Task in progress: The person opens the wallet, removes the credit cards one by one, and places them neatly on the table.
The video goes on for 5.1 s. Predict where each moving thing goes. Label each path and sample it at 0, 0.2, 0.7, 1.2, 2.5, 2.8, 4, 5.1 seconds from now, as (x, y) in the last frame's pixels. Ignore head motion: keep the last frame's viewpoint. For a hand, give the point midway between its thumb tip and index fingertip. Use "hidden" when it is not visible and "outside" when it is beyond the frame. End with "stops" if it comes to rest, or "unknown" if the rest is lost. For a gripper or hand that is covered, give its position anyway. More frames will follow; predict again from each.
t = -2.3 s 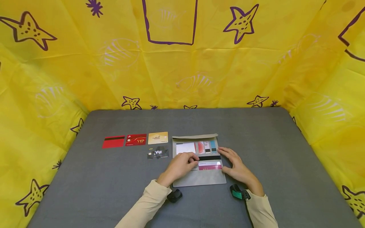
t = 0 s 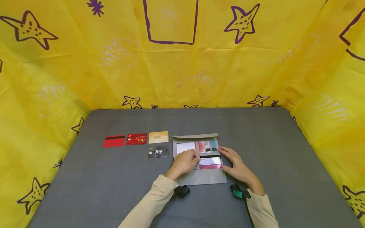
silver-white VIP card: (210, 162) (210, 162) (207, 158) (208, 157) (195, 155) (188, 155) (160, 152) (135, 153)
left hand: (198, 161) (197, 160) (195, 156) (196, 156) (185, 150) (178, 150) (148, 147) (123, 149)

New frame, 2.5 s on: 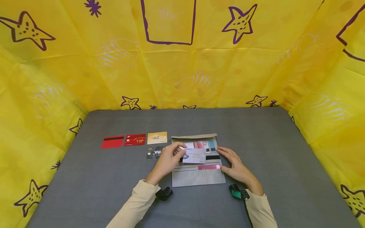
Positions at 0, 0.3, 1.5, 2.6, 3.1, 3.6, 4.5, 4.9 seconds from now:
silver-white VIP card: (194, 156) (187, 155) (158, 153) (134, 154) stops
left hand: (184, 151) (177, 150) (147, 148) (121, 150) (119, 151) (120, 151) (127, 148) (139, 147)

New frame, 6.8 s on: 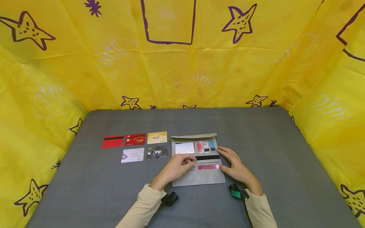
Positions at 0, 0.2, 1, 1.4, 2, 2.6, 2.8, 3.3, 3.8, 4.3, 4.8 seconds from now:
left hand: (194, 164) (197, 165) (199, 168) (199, 169) (199, 167) (199, 164) (198, 162) (197, 164) (197, 161) (198, 161) (197, 157)

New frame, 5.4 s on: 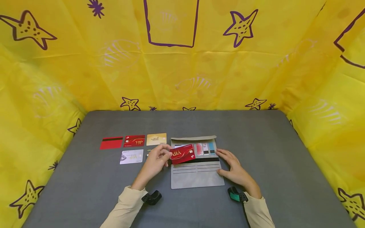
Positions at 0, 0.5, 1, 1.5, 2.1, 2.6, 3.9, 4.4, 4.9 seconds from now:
red VIP card: (182, 154) (157, 155) (143, 155) (126, 154) (112, 157) (106, 158) stops
left hand: (170, 153) (145, 151) (130, 151) (112, 151) (98, 151) (92, 152) (95, 152) (115, 151) (130, 151)

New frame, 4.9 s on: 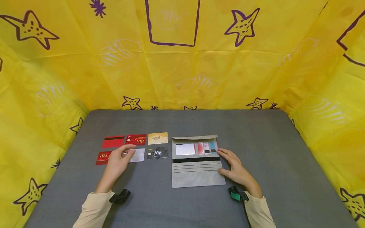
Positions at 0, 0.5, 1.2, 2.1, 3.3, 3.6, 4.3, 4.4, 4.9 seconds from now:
left hand: (131, 150) (148, 150) (169, 149) (191, 152) (198, 150) stops

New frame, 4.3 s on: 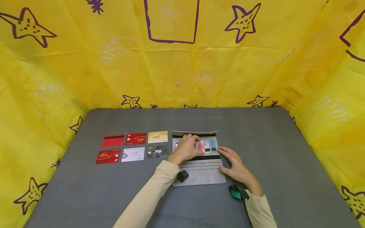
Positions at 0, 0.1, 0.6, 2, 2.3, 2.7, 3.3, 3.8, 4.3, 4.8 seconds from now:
white card with pink-red circles: (201, 146) (201, 146) (201, 147) (203, 147) (202, 148) (203, 148) (209, 146) (211, 152) (203, 156) (202, 155)
left hand: (200, 148) (200, 148) (201, 148) (202, 148) (200, 149) (200, 149) (208, 148) (210, 153) (196, 156) (192, 153)

